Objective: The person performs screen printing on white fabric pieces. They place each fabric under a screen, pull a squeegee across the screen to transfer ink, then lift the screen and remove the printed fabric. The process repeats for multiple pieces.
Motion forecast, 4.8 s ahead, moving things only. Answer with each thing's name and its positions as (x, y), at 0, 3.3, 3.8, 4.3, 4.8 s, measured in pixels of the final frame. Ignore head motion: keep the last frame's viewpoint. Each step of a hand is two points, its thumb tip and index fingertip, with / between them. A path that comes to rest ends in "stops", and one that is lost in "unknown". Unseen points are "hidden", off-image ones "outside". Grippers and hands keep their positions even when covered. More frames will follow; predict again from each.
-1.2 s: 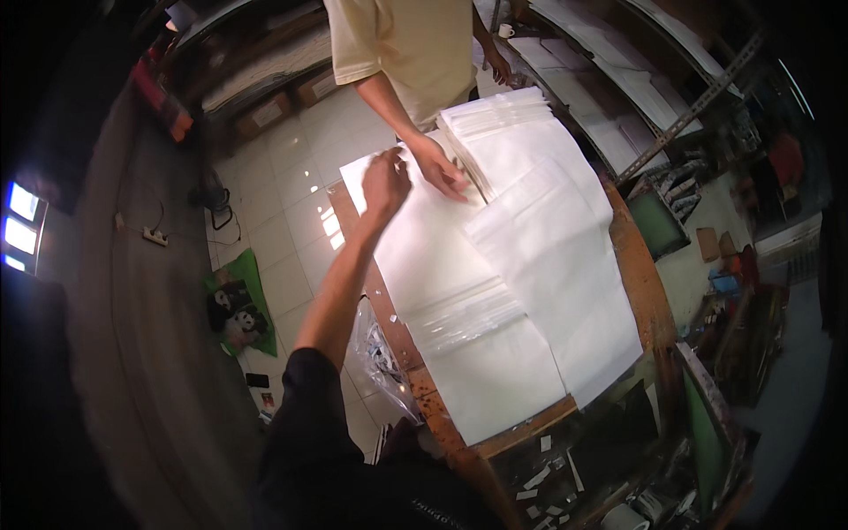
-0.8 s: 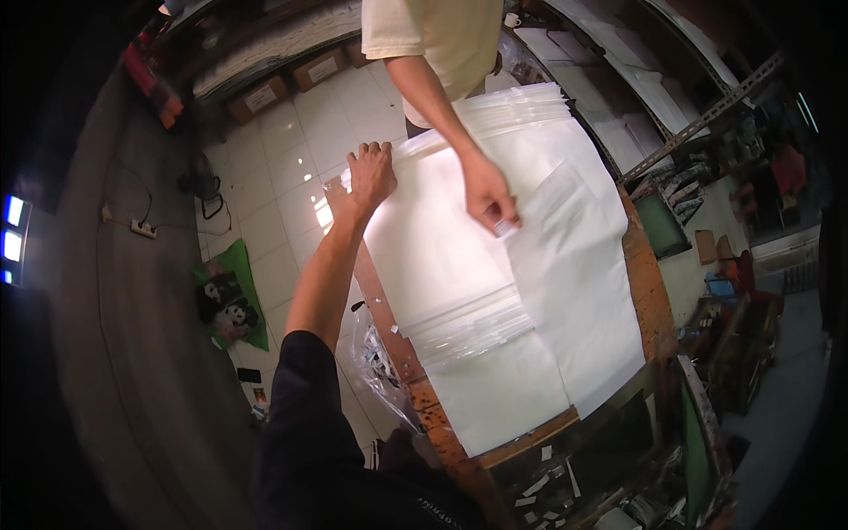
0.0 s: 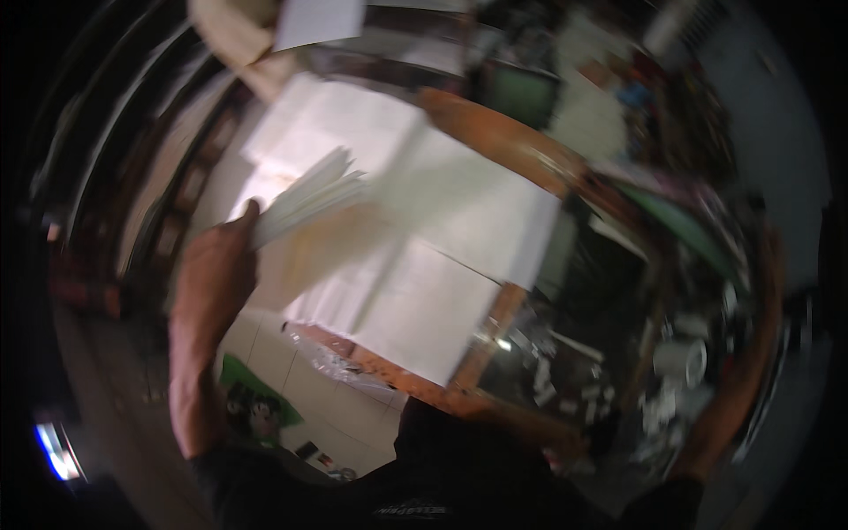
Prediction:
screen printing frame with green mesh: (676, 223) (677, 206) (676, 203) (676, 199) (679, 206)
stack of white fabric pieces: (311, 219) (600, 305) stops
white fabric piece: hidden (553, 287) (545, 286) (547, 290) (519, 267)
left hand: (225, 260)/(235, 215) (604, 331)/(599, 325) (580, 350)/(584, 327) (578, 354)/(585, 331) (600, 345)/(596, 309)
right hand: (752, 220)/(747, 213) (765, 182)/(740, 179) unknown

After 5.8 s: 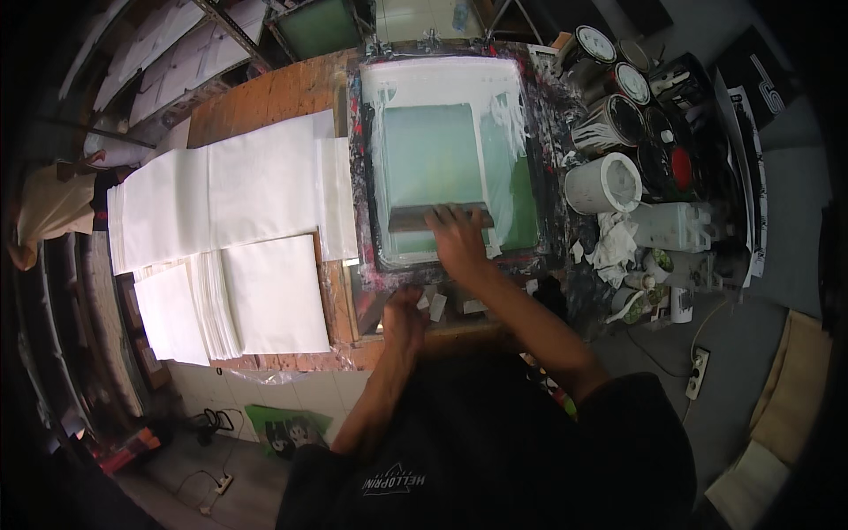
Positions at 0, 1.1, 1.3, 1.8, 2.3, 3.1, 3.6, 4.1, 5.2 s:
screen printing frame with green mesh: (450, 162) (452, 156) (456, 157) (367, 67) (429, 17) (401, 27) hidden hidden (450, 166)
wooden squeegee: (440, 219) (449, 210) (447, 239) (401, 8) hidden hidden hidden hidden (450, 249)
white fabric piece: (339, 199) (339, 199) (339, 199) (411, 191) (279, 182) (172, 249) (172, 249) hidden hidden
white fabric piece: hidden hidden hidden hidden (444, 182) (433, 195) (440, 185) (431, 185) (337, 199)
left hand: (401, 290)/(408, 284) (406, 298)/(403, 287) (396, 291)/(395, 278) (352, 202)/(348, 197) (195, 212)/(190, 208) (482, 217)/(472, 216) (481, 229)/(472, 201) (473, 242)/(460, 209) (397, 283)/(406, 279)
right hand: (444, 231)/(430, 212) (468, 219)/(457, 199) (456, 261)/(458, 238) (396, 3)/outside outside outside unknown

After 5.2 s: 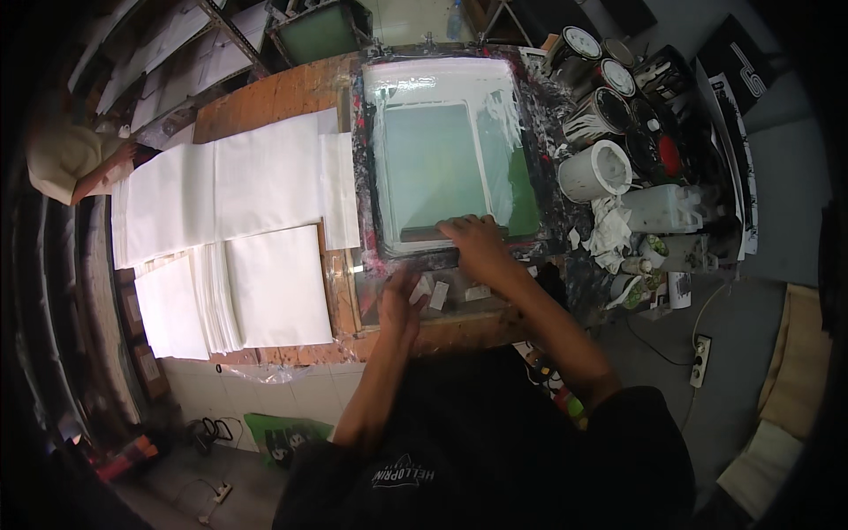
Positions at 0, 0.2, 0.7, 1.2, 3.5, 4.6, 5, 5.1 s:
screen printing frame with green mesh: (448, 156) (446, 153) (446, 153) (446, 153) (395, 20) (413, 6) stops
wooden squeegee: (450, 232) (448, 240) (434, 160) (434, 82) hidden hidden hidden hidden
white fabric piece: hidden hidden hidden hidden (453, 182) (427, 171) (422, 175) (421, 175)
left hand: (399, 268)/(408, 266) (398, 270)/(407, 268) (400, 278)/(405, 276) (409, 283)/(407, 282) (527, 321)/(524, 300) (472, 219)/(463, 192) stops
right hand: (460, 248)/(443, 230) (462, 258)/(444, 236) (439, 172)/(424, 158) (436, 88)/(423, 77) outside unknown

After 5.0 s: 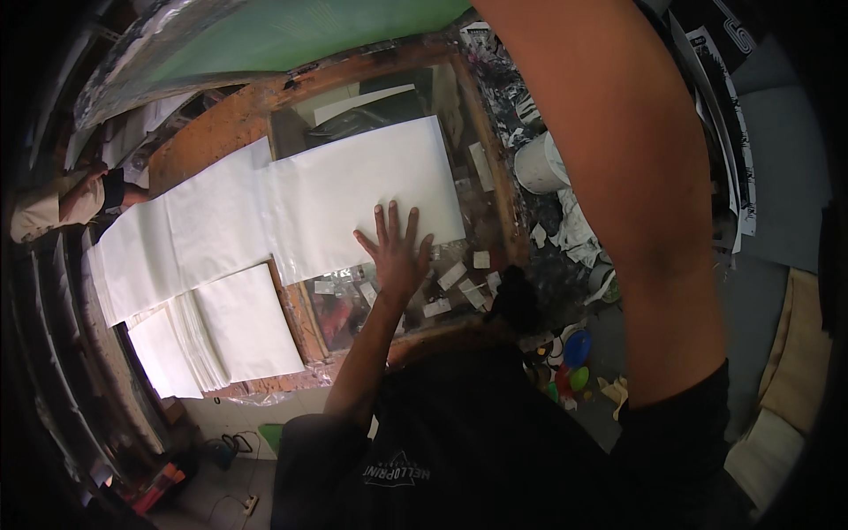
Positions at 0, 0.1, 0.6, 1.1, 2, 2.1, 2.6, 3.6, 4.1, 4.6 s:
screen printing frame with green mesh: (278, 33) (272, 44) (275, 73) (379, 172) (387, 165) (387, 165) (391, 167) (253, 53) (269, 47) (285, 42)
wooden squeegee: hidden hidden hidden (385, 250) (370, 160) (359, 127) (364, 90) hidden hidden hidden
white fabric piece: (363, 197) (363, 197) (363, 199) (282, 225) (282, 225) (282, 225) (282, 225) (350, 201) (191, 242) (167, 306)
left hand: (429, 238)/(414, 211) (432, 236)/(416, 210) (433, 231)/(403, 203) (333, 307)/(339, 280) (361, 302)/(370, 297) (363, 304)/(370, 301) (371, 310)/(369, 303) (304, 232)/(300, 225) (144, 271)/(134, 270) (503, 320)/(500, 302)
right hand: outside outside outside (379, 263)/(380, 245) (377, 173)/(361, 162) (369, 136)/(350, 126) (380, 103)/(366, 89) (194, 20)/(255, 21) unknown

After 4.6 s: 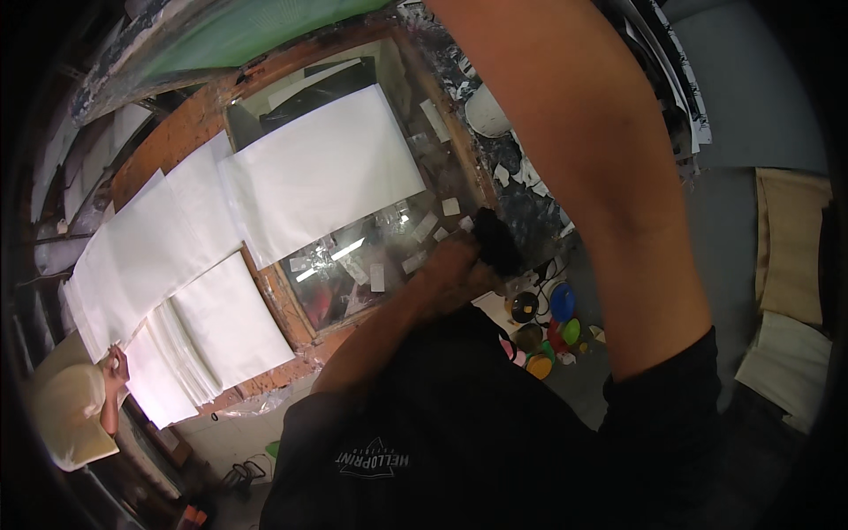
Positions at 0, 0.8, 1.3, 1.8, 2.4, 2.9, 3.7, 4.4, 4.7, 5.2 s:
screen printing frame with green mesh: (238, 29) hidden hidden (230, 30) (344, 120) (349, 138) (349, 138) (336, 127) (310, 117) (201, 42)
wooden squeegee: hidden hidden hidden hidden (334, 179) (371, 231) (306, 67) (354, 210) (322, 164) hidden
white fabric piece: (322, 174) (317, 174) (323, 171) (324, 174) (285, 193) (251, 211) (251, 211) (251, 211) (272, 198) (314, 174)
left hand: (484, 266)/(477, 250) (400, 180)/(394, 182) (398, 190)/(380, 170) (392, 205)/(375, 183) (312, 271)/(296, 243) (338, 277)/(347, 267) (344, 283)/(339, 276) (339, 283)/(326, 272) (284, 268)/(283, 249) (273, 207)/(271, 204)

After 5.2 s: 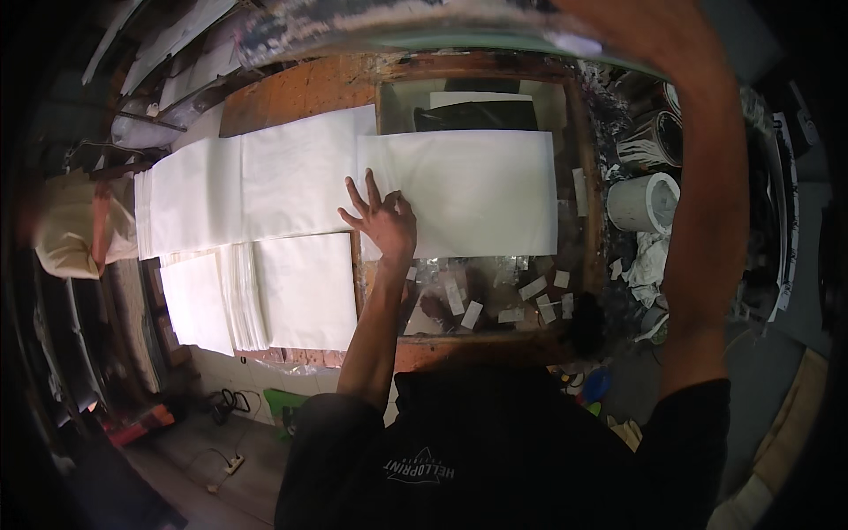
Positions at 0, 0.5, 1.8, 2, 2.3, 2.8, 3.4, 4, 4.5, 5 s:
screen printing frame with green mesh: (431, 24) (479, 24) (466, 8) (464, 6) (475, 18) (496, 40) (494, 171) (492, 167) (492, 167) (496, 159)
wooden squeegee: hidden hidden hidden hidden hidden hidden (487, 251) (481, 199) (478, 77) (489, 214)
white fabric piece: (457, 193) (230, 194) (170, 52) hidden hidden hidden hidden hidden hidden hidden
white fabric piece: hidden (473, 207) (479, 190) (475, 191) (470, 194) (463, 193) (377, 197) stops
left hand: (399, 201)/(397, 197) (268, 182)/(258, 174) (516, 247)/(508, 208) unknown

